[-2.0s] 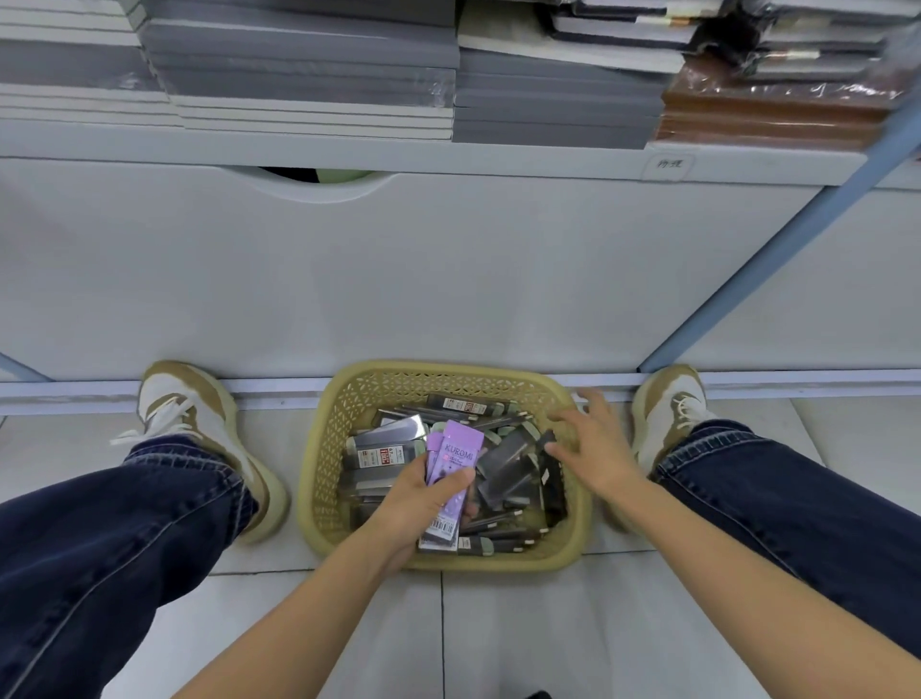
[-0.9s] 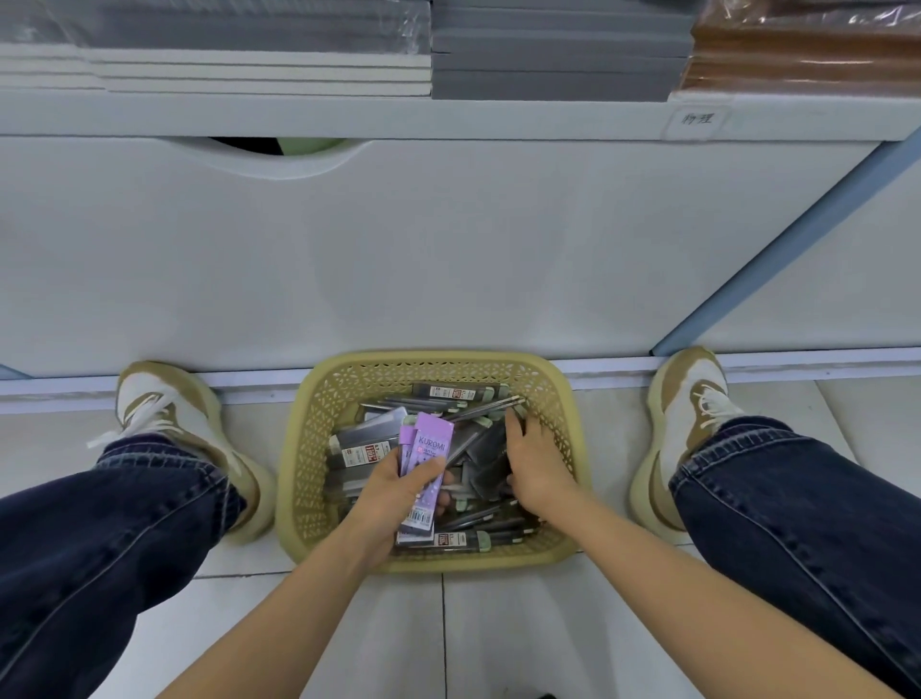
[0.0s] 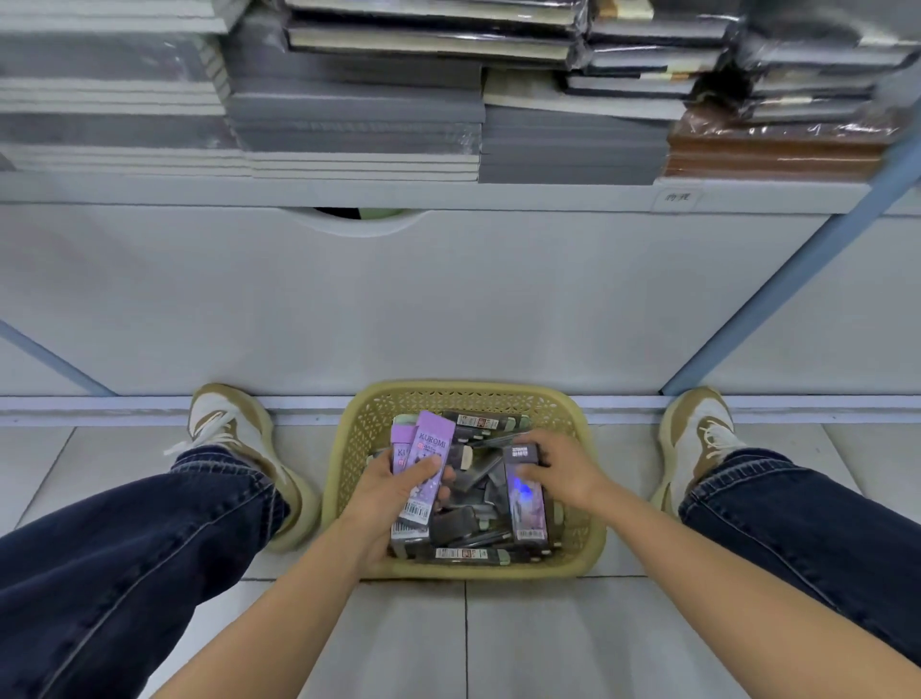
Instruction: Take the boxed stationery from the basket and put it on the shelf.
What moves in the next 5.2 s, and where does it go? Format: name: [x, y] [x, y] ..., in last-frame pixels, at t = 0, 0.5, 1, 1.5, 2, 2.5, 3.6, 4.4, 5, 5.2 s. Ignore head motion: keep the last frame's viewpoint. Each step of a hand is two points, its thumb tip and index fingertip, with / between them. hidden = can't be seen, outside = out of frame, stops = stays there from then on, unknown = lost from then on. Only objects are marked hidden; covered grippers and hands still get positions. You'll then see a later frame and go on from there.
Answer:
black holographic lead box: [525, 493] [302, 181] hidden hidden outside outside hidden hidden hidden hidden
purple Kuromi lead case: [424, 467] [232, 157] outside outside outside outside outside hidden outside outside
purple Kuromi lead case: [401, 454] [168, 130] hidden outside outside outside hidden outside outside outside
left hand: [438, 461]/[443, 458] [261, 148]/[265, 144] outside outside outside outside outside outside outside outside
right hand: [516, 471]/[509, 447] [347, 131]/[351, 96] unknown

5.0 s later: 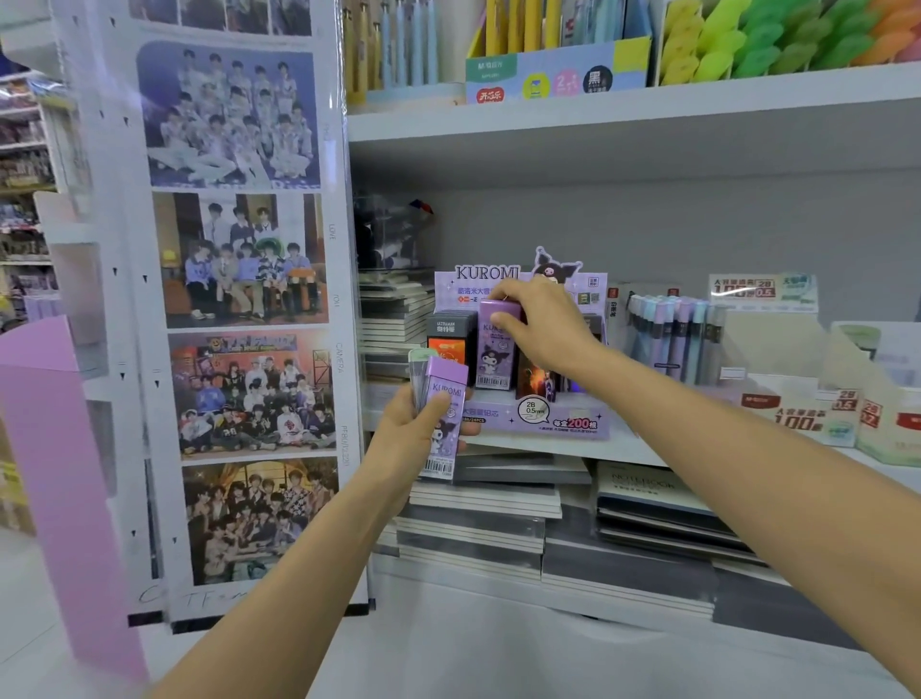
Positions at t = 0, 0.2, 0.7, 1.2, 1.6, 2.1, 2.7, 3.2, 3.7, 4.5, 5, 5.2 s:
purple Kuromi lead case: [497, 344] [498, 345] [493, 350] [495, 349] [498, 322] hidden hidden hidden hidden hidden hidden hidden
purple Kuromi lead case: [442, 418] [443, 419] [442, 418] [441, 414] [472, 397] [503, 343] [499, 355] [494, 357] stops
grey lead case with green cap: [419, 378] [420, 377] [421, 376] [417, 374] [434, 374] [443, 396] [445, 405] [445, 402] [573, 393] outside outside [883, 332]
left hand: [444, 389]/[452, 382] [445, 389]/[454, 381] [447, 389]/[454, 379] [448, 385]/[454, 376] [455, 374]/[469, 375] [459, 382]/[464, 375] [460, 390]/[465, 377] [461, 388]/[466, 376] [578, 359]/[623, 391] [871, 438]/[865, 354] [847, 435]/[859, 367] [856, 436]/[880, 371]
right hand: [493, 312]/[492, 301] [494, 312]/[489, 301] [488, 319]/[481, 296] [492, 311]/[491, 293] [484, 350]/[478, 343] [512, 316]/[509, 307] [503, 321]/[496, 301] [495, 329]/[486, 299] [605, 342]/[595, 337] outside outside outside

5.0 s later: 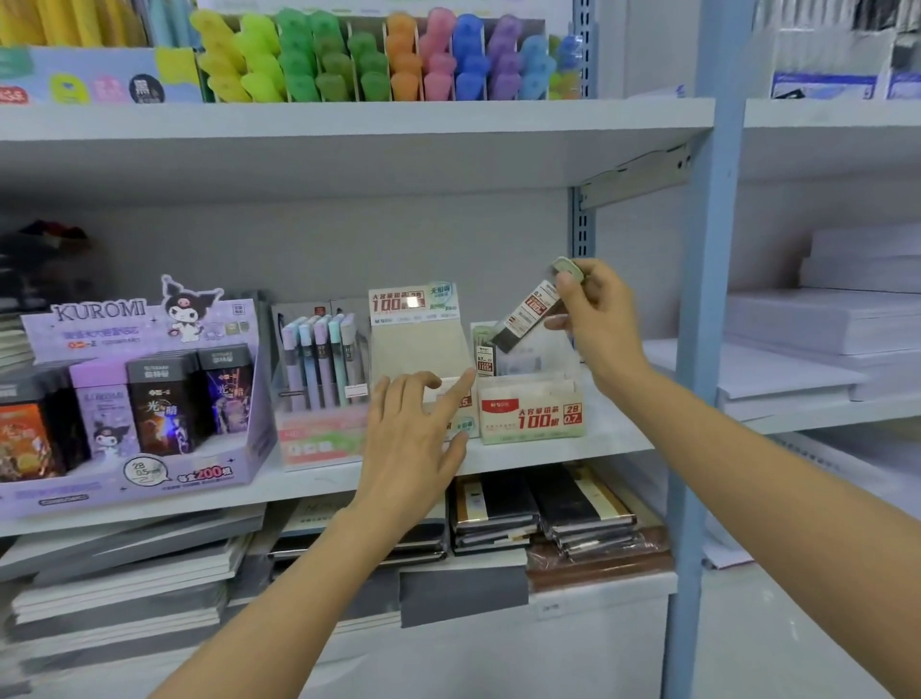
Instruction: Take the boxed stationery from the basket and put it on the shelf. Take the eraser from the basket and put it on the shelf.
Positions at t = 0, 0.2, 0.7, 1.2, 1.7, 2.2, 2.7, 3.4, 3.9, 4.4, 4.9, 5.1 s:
grey lead case with green cap: [535, 306] [503, 328] [489, 350] stops
left hand: [460, 428]/[461, 366] [465, 428]/[474, 368] [466, 428]/[476, 367] outside outside outside outside outside outside outside outside outside
right hand: [564, 274]/[557, 271] [512, 296]/[511, 293] [493, 329]/[488, 307] outside outside outside outside outside outside outside outside outside

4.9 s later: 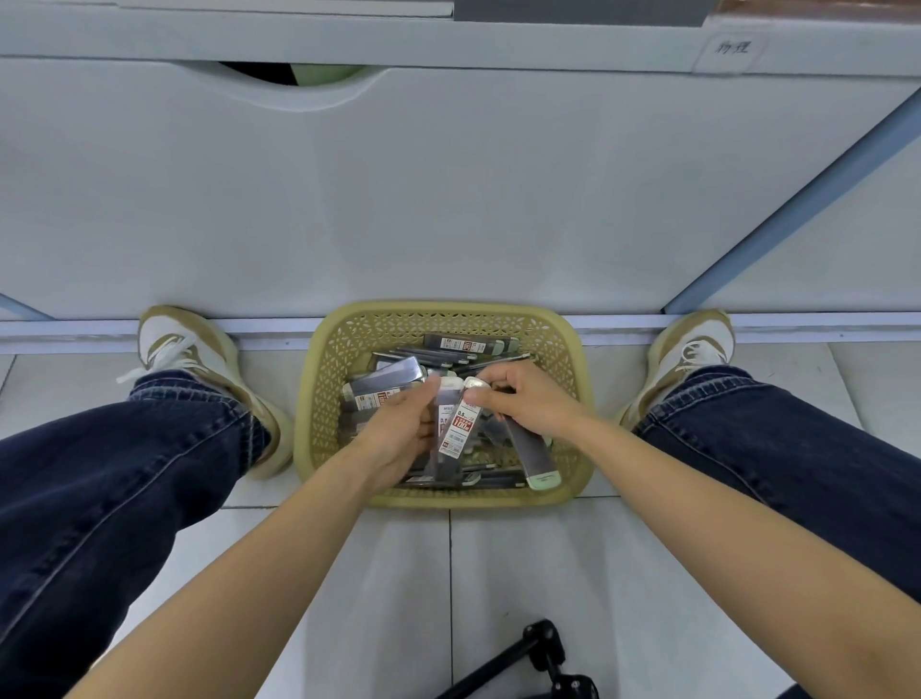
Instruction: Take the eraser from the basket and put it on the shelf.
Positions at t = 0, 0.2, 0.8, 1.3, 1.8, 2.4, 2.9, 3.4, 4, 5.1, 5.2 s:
grey lead case with white cap: [445, 428] [437, 422] [413, 430] [413, 398] [451, 214] hidden hidden hidden hidden hidden hidden
grey lead case with white cap: [460, 425] [452, 426] [423, 418] [416, 381] [462, 199] hidden hidden hidden hidden hidden hidden
grey lead case with green cap: [530, 444] [520, 451] [463, 404] [450, 362] [536, 170] hidden hidden hidden hidden hidden hidden
left hand: [446, 382]/[464, 394] [471, 416]/[471, 395] [459, 403]/[453, 401] [449, 363]/[443, 358] [488, 139]/[497, 147] unknown
right hand: [464, 391]/[465, 400] [460, 392]/[460, 399] [478, 389]/[459, 377] [463, 385]/[456, 382] [544, 108]/[548, 40] unknown

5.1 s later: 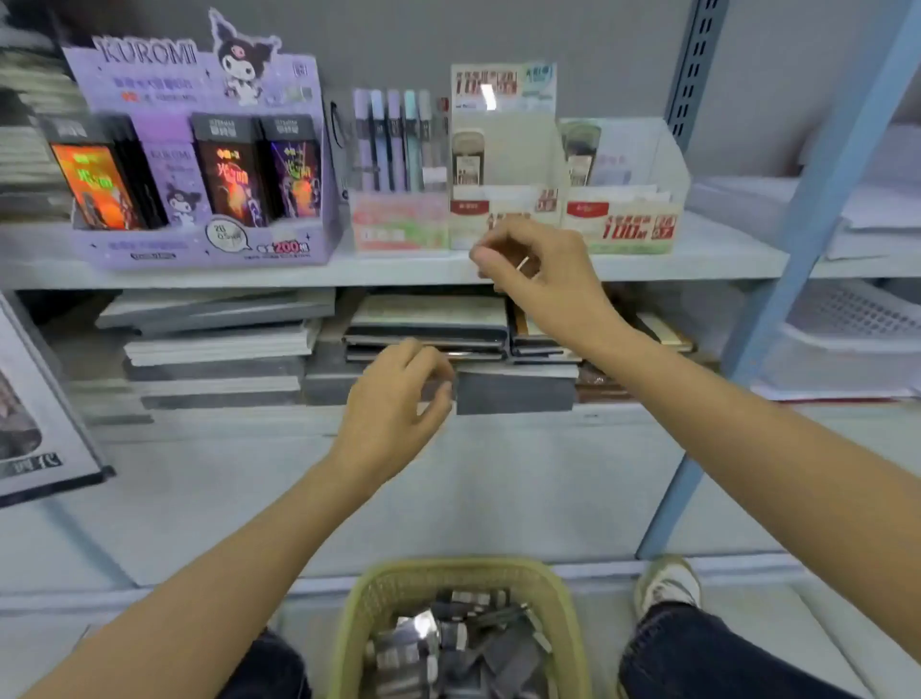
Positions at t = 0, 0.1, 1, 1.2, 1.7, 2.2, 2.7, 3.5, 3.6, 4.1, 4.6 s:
bunch of grey lead cases: hidden hidden hidden [432, 627] [430, 640] [415, 651] [443, 639] [410, 626] [401, 613] [420, 593] [438, 618]
grey lead case with green cap: hidden hidden hidden hidden [489, 601] [501, 592] [481, 583] [507, 565] [500, 582] [476, 601] [515, 558]
left hand: [442, 383]/[445, 373] [452, 488]/[454, 484] [425, 665]/[419, 633] [428, 650]/[423, 629] [442, 609]/[432, 611] [425, 614]/[413, 614] [473, 618]/[463, 601] [445, 605]/[428, 587] [433, 585]/[413, 572] [446, 563]/[430, 554] [467, 613]/[463, 580]
right hand: [478, 252]/[476, 256] [471, 390]/[471, 398] [472, 639]/[472, 606] [479, 626]/[475, 613] [488, 601]/[483, 593] [499, 591]/[494, 580] [479, 581]/[472, 571] [505, 564]/[503, 560] [497, 582]/[492, 574] [474, 596]/[467, 582] [496, 521]/[518, 554]

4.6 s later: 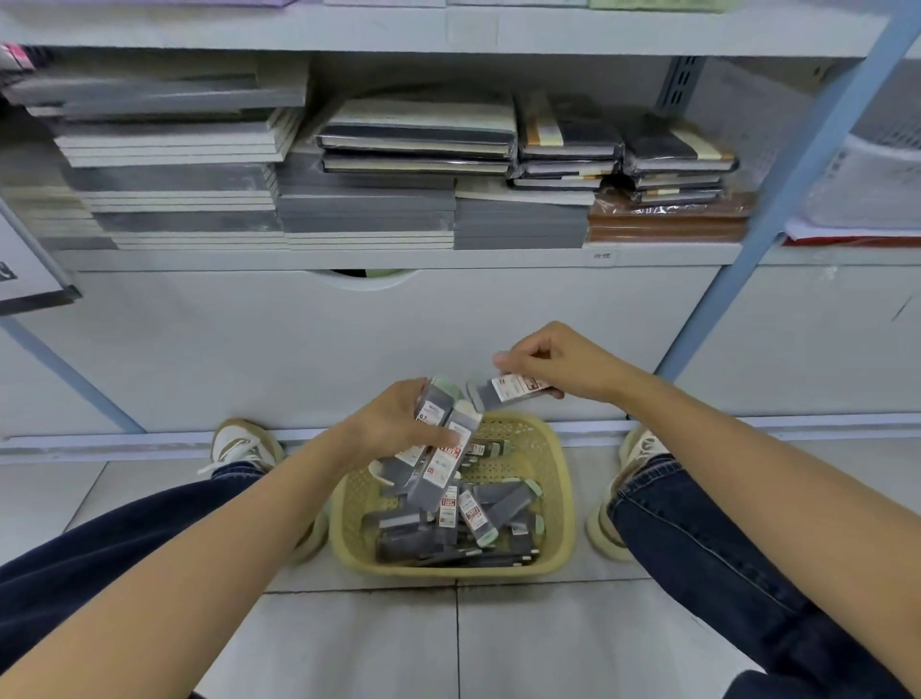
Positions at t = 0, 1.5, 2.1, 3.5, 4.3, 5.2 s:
bunch of grey lead cases: [432, 444] [439, 482] [437, 461] outside outside outside
grey lead case with green cap: [511, 388] [509, 469] [486, 446] outside outside outside
left hand: [461, 439]/[457, 413] [469, 482]/[470, 462] [471, 452]/[470, 443] outside outside outside
right hand: [493, 352]/[515, 386] [486, 435]/[487, 434] [474, 418]/[483, 378] outside outside outside

